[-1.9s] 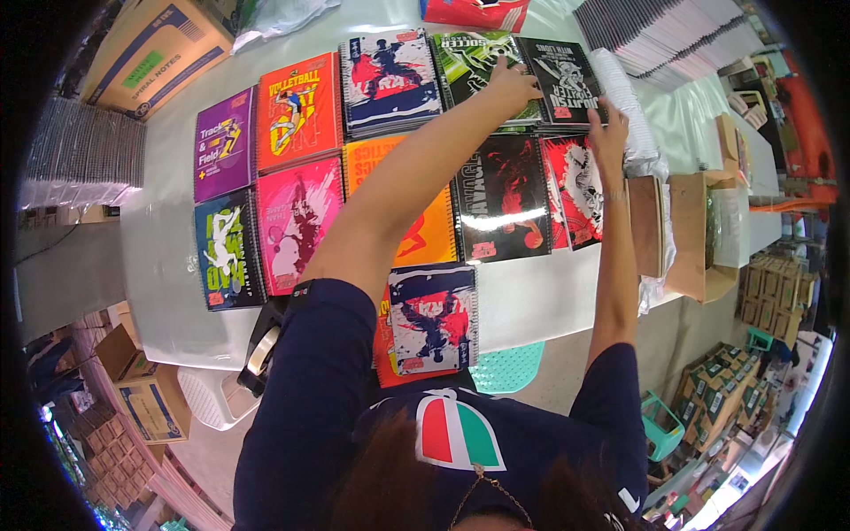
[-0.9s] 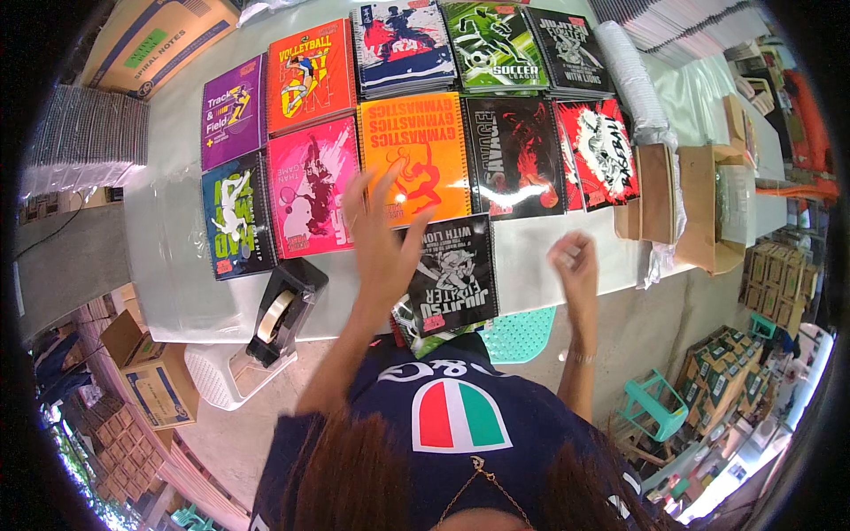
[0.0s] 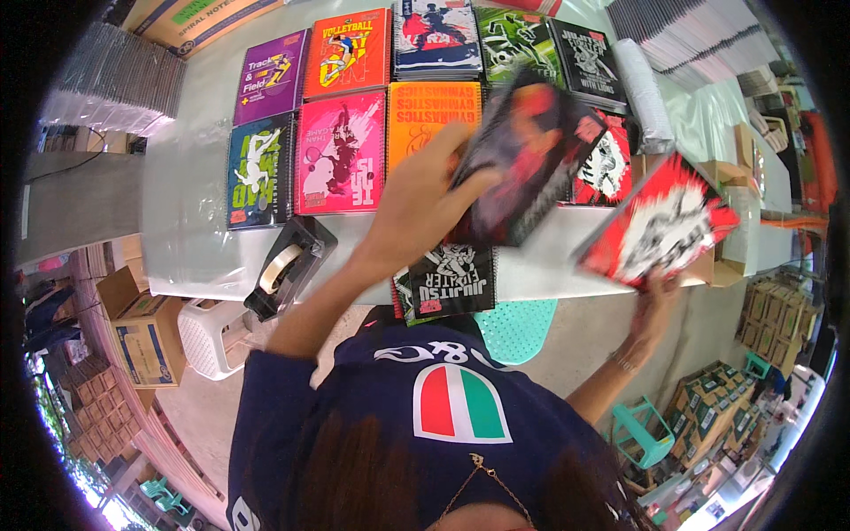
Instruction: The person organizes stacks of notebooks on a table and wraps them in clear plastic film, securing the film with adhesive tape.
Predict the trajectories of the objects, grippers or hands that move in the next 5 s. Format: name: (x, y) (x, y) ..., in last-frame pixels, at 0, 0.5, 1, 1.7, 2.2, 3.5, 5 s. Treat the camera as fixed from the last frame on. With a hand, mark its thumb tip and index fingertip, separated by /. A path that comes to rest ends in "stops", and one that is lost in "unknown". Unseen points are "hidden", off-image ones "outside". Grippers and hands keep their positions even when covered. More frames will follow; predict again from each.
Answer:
stack of spiral notebooks: (444, 279) (444, 279) (444, 279) (444, 279) (444, 257) (164, 261) (186, 232)
red baseball notebook: (660, 226) (431, 272) (431, 272) hidden hidden hidden hidden
orange gymnastics notebook: (428, 122) (431, 140) (557, 140) (425, 274) (464, 303) hidden hidden
blue badminton notebook: (260, 171) (260, 171) (260, 171) (248, 138) (440, 253) hidden hidden
left hand: (493, 175)/(479, 147) (393, 147)/(350, 114) (362, 196)/(376, 170) (255, 156)/(243, 141) (415, 258)/(385, 228) (156, 263)/(160, 237) (176, 256)/(171, 224)
right hand: (652, 266)/(671, 246) (454, 123)/(484, 103) (604, 110)/(614, 85) (489, 256)/(501, 238) (514, 249)/(509, 245) (180, 295)/(189, 236) (202, 252)/(211, 219)

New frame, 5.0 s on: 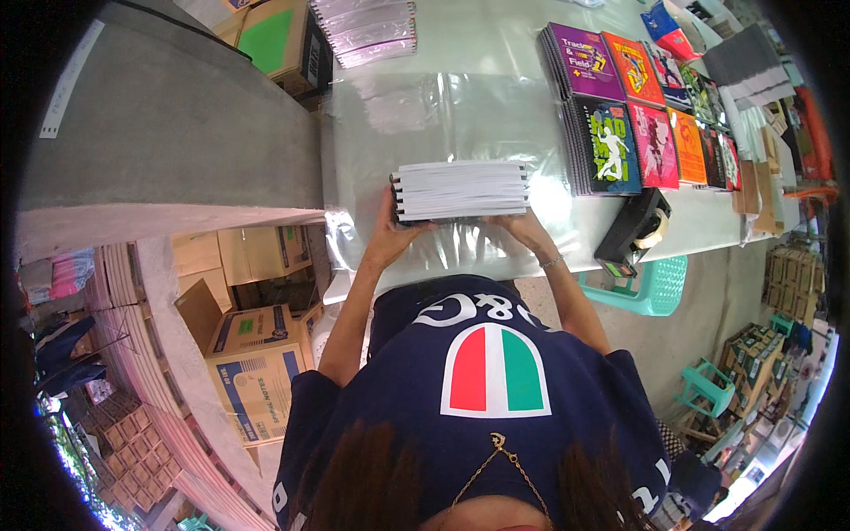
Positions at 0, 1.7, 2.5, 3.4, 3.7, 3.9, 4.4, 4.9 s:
stack of spiral notebooks: (461, 194) (451, 157) stops
left hand: (436, 227)/(409, 185) (372, 198)/(341, 185) (340, 203)/(323, 198) (461, 259)/(468, 266) (422, 231)/(446, 240) (367, 231)/(389, 235) (346, 231)/(365, 228) (344, 171)/(335, 175)
right hand: (484, 221)/(490, 182) (529, 201)/(550, 183) (524, 206)/(537, 183) (562, 211)/(570, 200) (567, 215)/(575, 201) (564, 223)/(573, 205) (567, 209)/(565, 196) (545, 168)/(562, 157)

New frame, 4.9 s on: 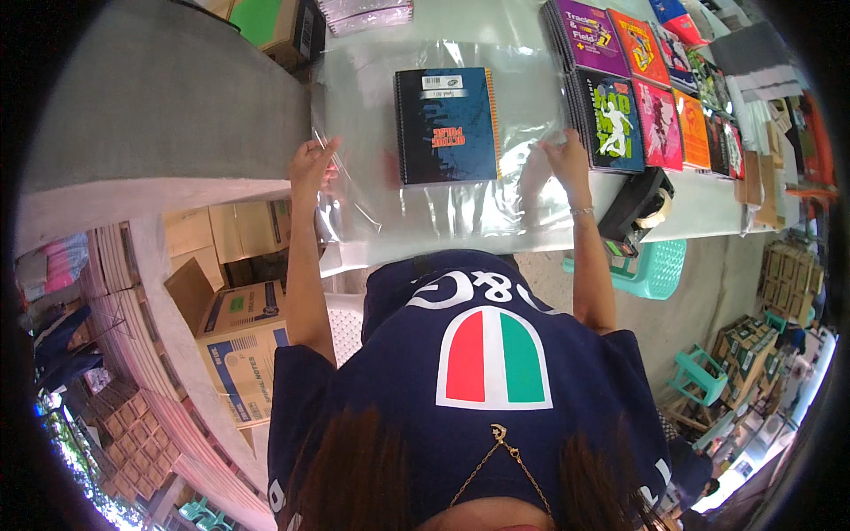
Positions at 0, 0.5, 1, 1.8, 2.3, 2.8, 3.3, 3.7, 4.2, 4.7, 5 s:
left hand: (336, 142)/(326, 147) (356, 125)/(357, 99) (380, 115)/(382, 115) (393, 104)/(395, 121) (443, 114)/(439, 121) (452, 117)/(447, 124) (423, 137)/(437, 123) (438, 160)/(437, 102) (465, 163)/(457, 91) (462, 168)/(458, 96) (464, 165)/(456, 88)
right hand: (544, 143)/(562, 133) (531, 131)/(524, 112) (517, 111)/(512, 111) (494, 105)/(498, 116) (471, 113)/(470, 122) (463, 118)/(464, 126) (462, 111)/(463, 116) (465, 106)/(463, 116) (465, 111)/(466, 118) (457, 113)/(455, 112) (475, 127)/(462, 120)

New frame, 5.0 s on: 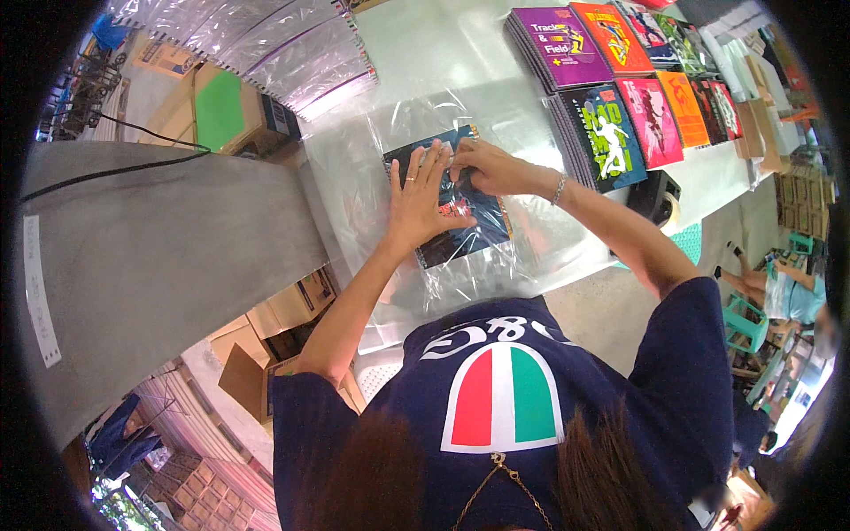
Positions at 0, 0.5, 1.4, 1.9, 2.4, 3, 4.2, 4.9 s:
stack of spiral notebooks: (448, 196) (448, 196) (448, 196) (448, 196) (448, 196) (448, 196) (455, 211) (446, 215)
clear plastic film sheet: (448, 196) (445, 196) (437, 191) (437, 192) (449, 191) (448, 187) (450, 194) (446, 219)
strip of clear tape: hidden hidden (640, 253) (618, 275) (439, 182) (439, 187) hidden hidden
left hand: (472, 226)/(444, 149) (442, 200)/(430, 169) (432, 199)/(415, 169) (435, 202)/(419, 172) (444, 206)/(426, 170) (434, 209)/(422, 180) (427, 244)/(370, 197) (451, 254)/(370, 243)
right hand: (473, 183)/(459, 179) (444, 216)/(435, 165) (648, 250)/(642, 248) (618, 270)/(613, 273) (440, 181)/(451, 177) (432, 184)/(447, 175) (504, 217)/(513, 133) (487, 238)/(504, 183)

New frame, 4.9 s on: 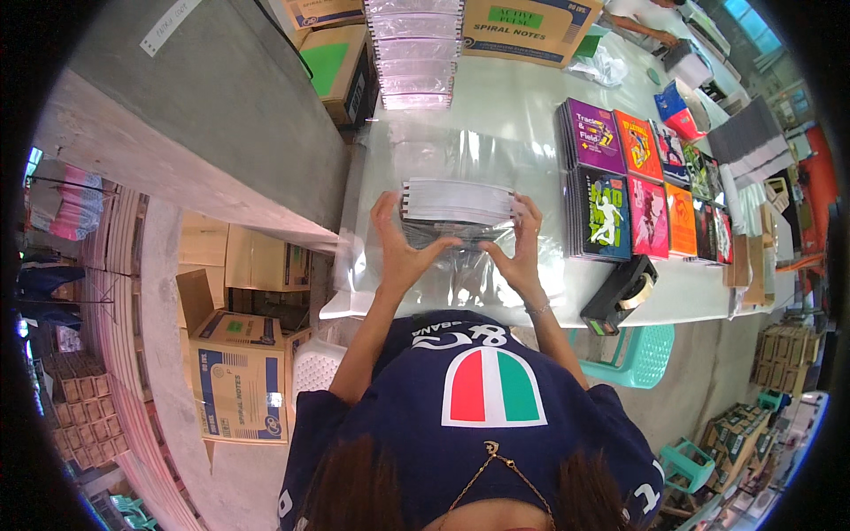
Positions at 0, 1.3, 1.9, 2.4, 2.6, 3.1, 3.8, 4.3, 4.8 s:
left hand: (450, 240)/(396, 193) (447, 244)/(383, 187) (438, 220)/(419, 187) (445, 233)/(438, 206) (446, 218)/(439, 207) (447, 183)/(434, 153) (443, 193)/(452, 176) (441, 211)/(459, 183) (442, 211)/(462, 191)
right hand: (483, 243)/(513, 199) (493, 232)/(521, 189) (487, 232)/(522, 188) (485, 231)/(481, 209) (489, 219)/(485, 202) (486, 193)/(470, 179) (486, 189)/(475, 184) (470, 218)/(465, 189) (621, 313)/(612, 312)

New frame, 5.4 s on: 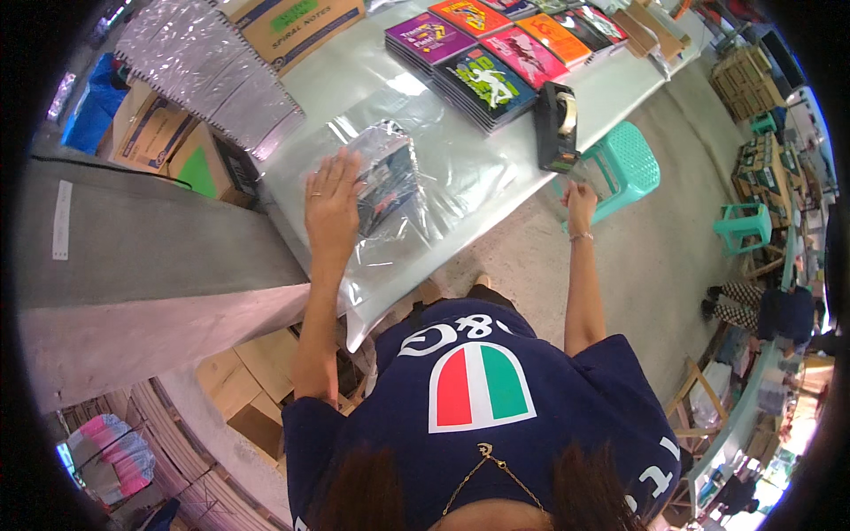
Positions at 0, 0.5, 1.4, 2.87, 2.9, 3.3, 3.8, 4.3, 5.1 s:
clear plastic film sheet: (376, 174) (375, 172) (370, 180) (352, 170) (348, 172) (344, 170) (372, 179) stops
strip of clear tape: (568, 186) (361, 174) hidden hidden hidden hidden hidden hidden hidden
left hand: (359, 184)/(358, 155) (359, 185)/(359, 153) (414, 169)/(395, 100) (329, 195)/(318, 185) (327, 192)/(314, 179) (294, 205)/(261, 168) (352, 206)/(296, 195) (355, 199)/(336, 181) (354, 182)/(344, 172)
right hand: (567, 179)/(564, 186) (367, 175)/(378, 188) (365, 216)/(347, 225) (397, 136)/(395, 121) (392, 127)/(390, 110) (427, 73)/(422, 50) (427, 189)/(422, 130) (413, 196)/(399, 156) (390, 171)/(387, 158)

